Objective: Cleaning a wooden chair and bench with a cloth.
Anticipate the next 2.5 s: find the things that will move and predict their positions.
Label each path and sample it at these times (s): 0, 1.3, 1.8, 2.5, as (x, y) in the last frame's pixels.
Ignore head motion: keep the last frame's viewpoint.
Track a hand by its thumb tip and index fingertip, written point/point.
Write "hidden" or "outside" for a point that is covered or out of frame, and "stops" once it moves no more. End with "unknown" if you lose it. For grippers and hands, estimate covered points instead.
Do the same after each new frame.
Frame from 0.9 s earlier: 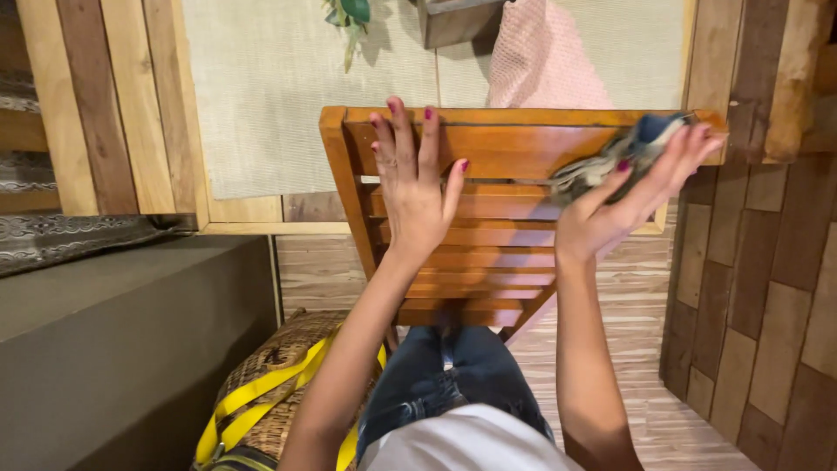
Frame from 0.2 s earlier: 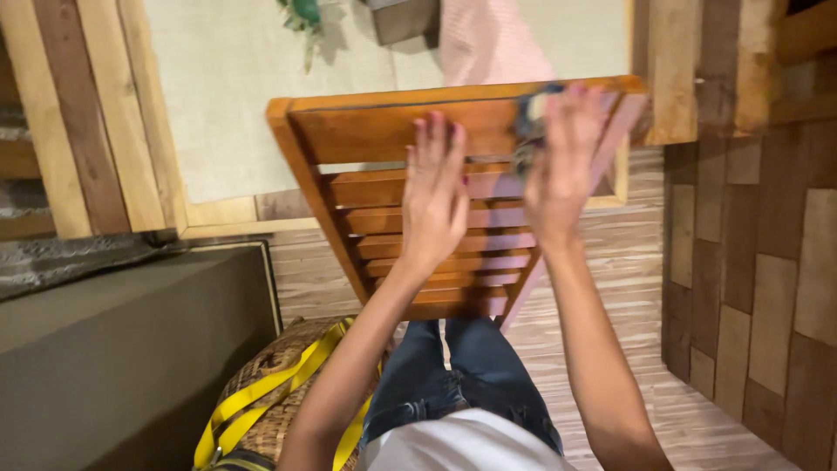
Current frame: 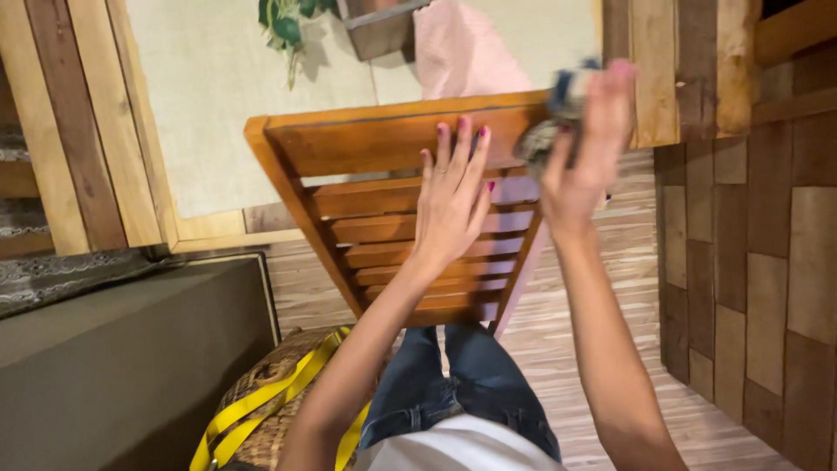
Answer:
blue and grey cleaning cloth: (557, 118) (527, 178) (244, 153) (365, 182)
left hand: (482, 185)/(483, 134) (504, 200)/(504, 158) (277, 226)/(255, 208) (294, 233)/(275, 213)
right hand: (574, 118)/(590, 76) (539, 198)/(551, 162) (291, 166)/(238, 128) (384, 196)/(360, 180)

